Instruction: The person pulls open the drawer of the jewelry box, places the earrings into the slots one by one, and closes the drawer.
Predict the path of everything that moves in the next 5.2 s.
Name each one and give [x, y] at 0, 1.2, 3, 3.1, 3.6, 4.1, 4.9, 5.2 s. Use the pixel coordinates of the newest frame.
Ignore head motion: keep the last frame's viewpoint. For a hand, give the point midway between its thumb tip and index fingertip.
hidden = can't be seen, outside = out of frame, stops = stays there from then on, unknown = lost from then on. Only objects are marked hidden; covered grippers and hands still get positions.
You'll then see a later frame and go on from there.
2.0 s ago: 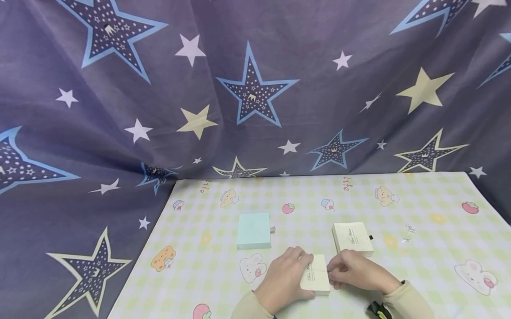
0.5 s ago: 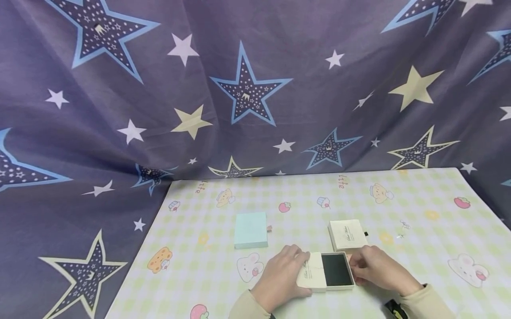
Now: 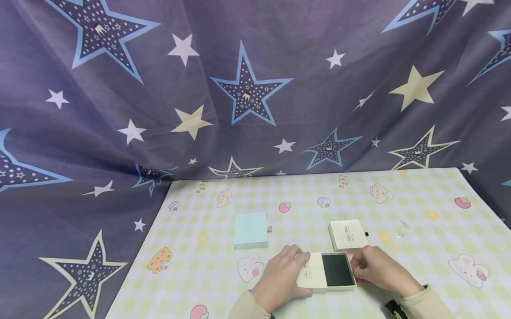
small silver earring: [403, 223] hidden [401, 220] [401, 220] [402, 217] [397, 215] [379, 224] [370, 232]
right hand: [346, 273] [373, 229] [394, 218] [394, 219] [397, 215] [388, 212] [369, 223] [361, 232]

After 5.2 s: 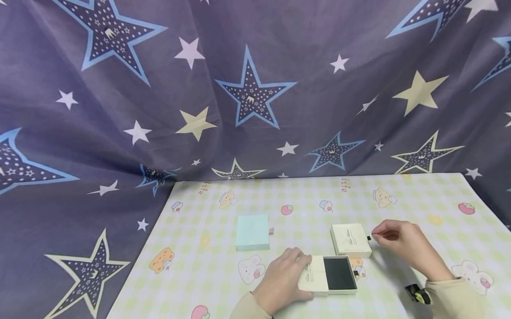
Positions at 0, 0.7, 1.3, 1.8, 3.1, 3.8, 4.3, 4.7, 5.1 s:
small silver earring: [372, 236] [344, 258] [334, 266] stops
right hand: [364, 236] [337, 257] [326, 266] [326, 267] [343, 246] [391, 228] [401, 230] stops

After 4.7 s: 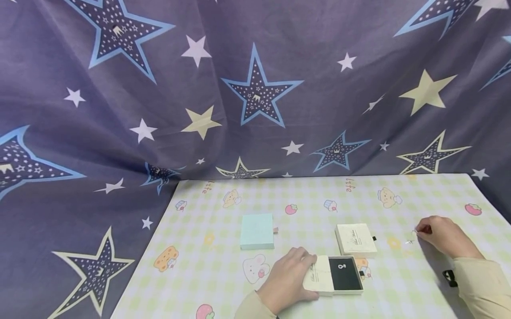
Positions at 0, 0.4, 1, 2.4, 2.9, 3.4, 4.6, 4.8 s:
small silver earring: [415, 230] [416, 230] [410, 230] [372, 234] [361, 241] [351, 255] [339, 280] [339, 280]
right hand: [408, 232] [409, 230] [401, 229] [366, 235] [354, 243] [345, 257] [330, 282] [330, 282]

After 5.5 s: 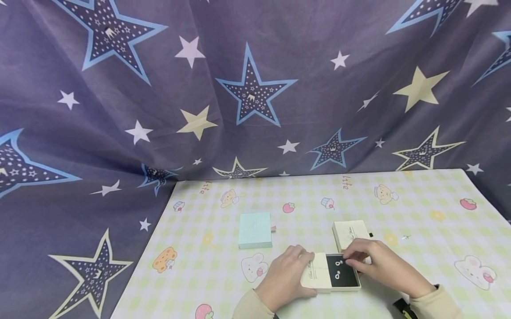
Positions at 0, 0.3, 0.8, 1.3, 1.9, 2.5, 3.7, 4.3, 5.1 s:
cream drawer jewelry box: [327, 272] [327, 272] [327, 272] [326, 272] [325, 272] [320, 271] [316, 272] [315, 271] [313, 244]
left hand: [308, 272] [308, 272] [308, 272] [309, 272] [309, 272] [309, 272] [309, 272] [310, 272] [307, 244]
right hand: [336, 259] [345, 255] [344, 263] [347, 267] [346, 270] [336, 271] [322, 268] [309, 266] [310, 240]

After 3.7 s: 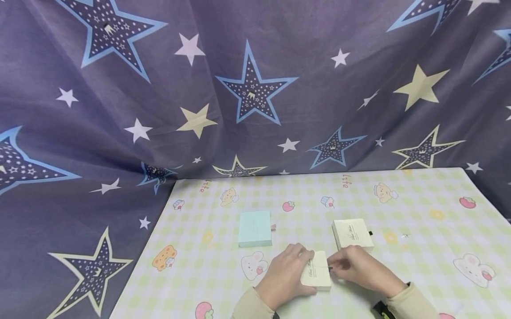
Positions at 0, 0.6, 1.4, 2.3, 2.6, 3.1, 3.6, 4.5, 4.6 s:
cream drawer jewelry box: [315, 270] [315, 269] [312, 242] [308, 233] stops
left hand: [308, 270] [309, 270] [307, 243] [304, 234] [304, 232] [275, 226] [256, 229] stops
right hand: [322, 266] [309, 264] [309, 239] [305, 232] [301, 230] [280, 223] [264, 226] [259, 231] [260, 232]

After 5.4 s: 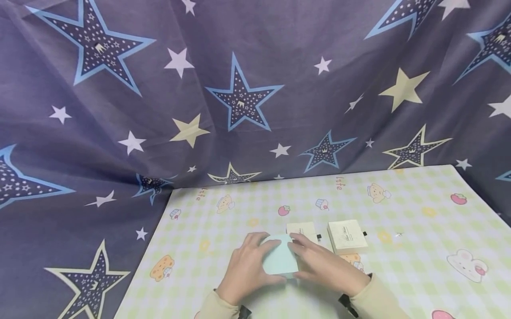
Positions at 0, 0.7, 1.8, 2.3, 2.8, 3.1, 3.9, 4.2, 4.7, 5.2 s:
mint drawer jewelry box: [279, 255] [296, 270] [304, 279] [308, 279] [317, 278] stops
left hand: [277, 257] [295, 272] [301, 286] stops
right hand: [283, 258] [301, 277] [312, 278] [323, 279] [342, 277] [349, 275] [352, 278] [353, 268] [373, 230] [385, 231]

